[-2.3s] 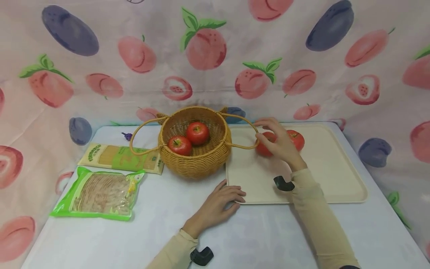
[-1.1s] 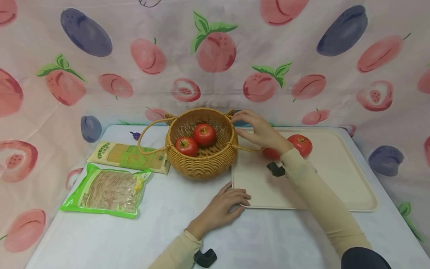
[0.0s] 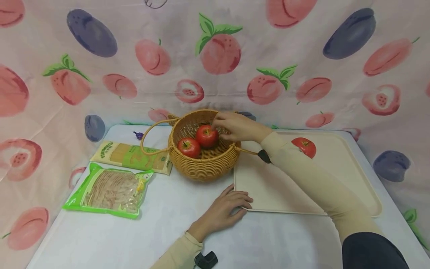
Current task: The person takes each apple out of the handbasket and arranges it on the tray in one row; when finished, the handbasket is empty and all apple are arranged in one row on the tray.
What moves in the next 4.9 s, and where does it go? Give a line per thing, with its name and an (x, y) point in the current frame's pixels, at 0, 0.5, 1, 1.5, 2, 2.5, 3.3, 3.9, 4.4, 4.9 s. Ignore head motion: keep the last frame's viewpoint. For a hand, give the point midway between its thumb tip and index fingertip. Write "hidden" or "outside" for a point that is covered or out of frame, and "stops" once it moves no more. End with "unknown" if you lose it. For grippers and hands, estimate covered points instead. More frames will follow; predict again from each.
right hand: (217, 134) (216, 135) (213, 138) (208, 139) (203, 141) (202, 142) (204, 146) (204, 141) (207, 136) (209, 135)

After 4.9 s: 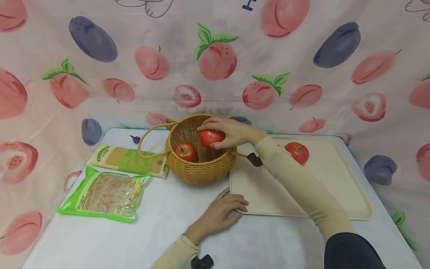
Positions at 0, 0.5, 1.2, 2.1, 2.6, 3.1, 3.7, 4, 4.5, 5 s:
red apple: (212, 137) (216, 135) (228, 131) (251, 142) (263, 141) (270, 140) (284, 139) (288, 138) (298, 137) (307, 138)
right hand: (206, 139) (210, 134) (226, 129) (250, 140) (261, 138) (269, 137) (283, 134) (288, 133) (297, 133) (306, 133)

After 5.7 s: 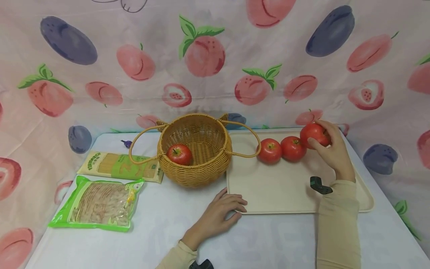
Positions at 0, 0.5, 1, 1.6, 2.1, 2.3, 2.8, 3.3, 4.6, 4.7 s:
red apple: (314, 137) (319, 140) (317, 144) (316, 144) (309, 147) stops
red apple: (269, 151) (269, 151) (269, 151) (269, 151) (261, 151) (257, 151) stops
right hand: (313, 130) (317, 133) (315, 138) (315, 137) (306, 141) (305, 142) (305, 140) (303, 133) (246, 136) (242, 136)

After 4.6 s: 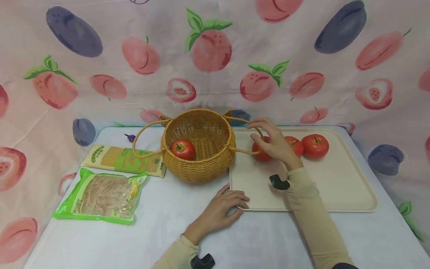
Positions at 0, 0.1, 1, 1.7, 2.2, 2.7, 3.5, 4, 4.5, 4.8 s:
right hand: (250, 133) (247, 133) (220, 136) (203, 143) (197, 150) (193, 153) (183, 156) (183, 157) stops

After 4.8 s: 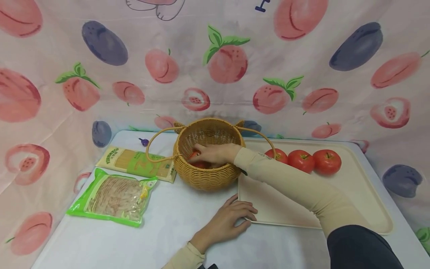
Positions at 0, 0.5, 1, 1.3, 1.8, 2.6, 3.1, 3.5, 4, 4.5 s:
red apple: (198, 159) (205, 161) (207, 162) (207, 160) (204, 157) (212, 149) (220, 141) (225, 138) (234, 134) (245, 132)
right hand: (197, 165) (199, 167) (202, 170) (200, 169) (198, 166) (205, 156) (213, 147) (218, 144) (226, 139) (238, 136)

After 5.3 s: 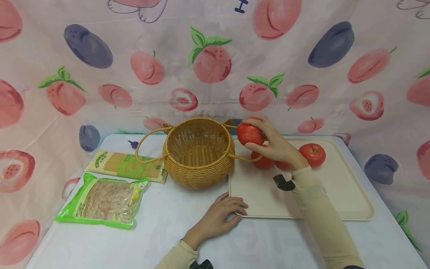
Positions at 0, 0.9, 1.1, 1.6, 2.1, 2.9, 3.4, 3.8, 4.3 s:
red apple: (251, 132) (274, 148) (279, 148) (287, 149) (294, 149) (307, 145) (317, 143) (327, 142) (334, 145)
right hand: (245, 135) (269, 147) (274, 146) (284, 145) (290, 146) (305, 140) (314, 138) (324, 137) (333, 137)

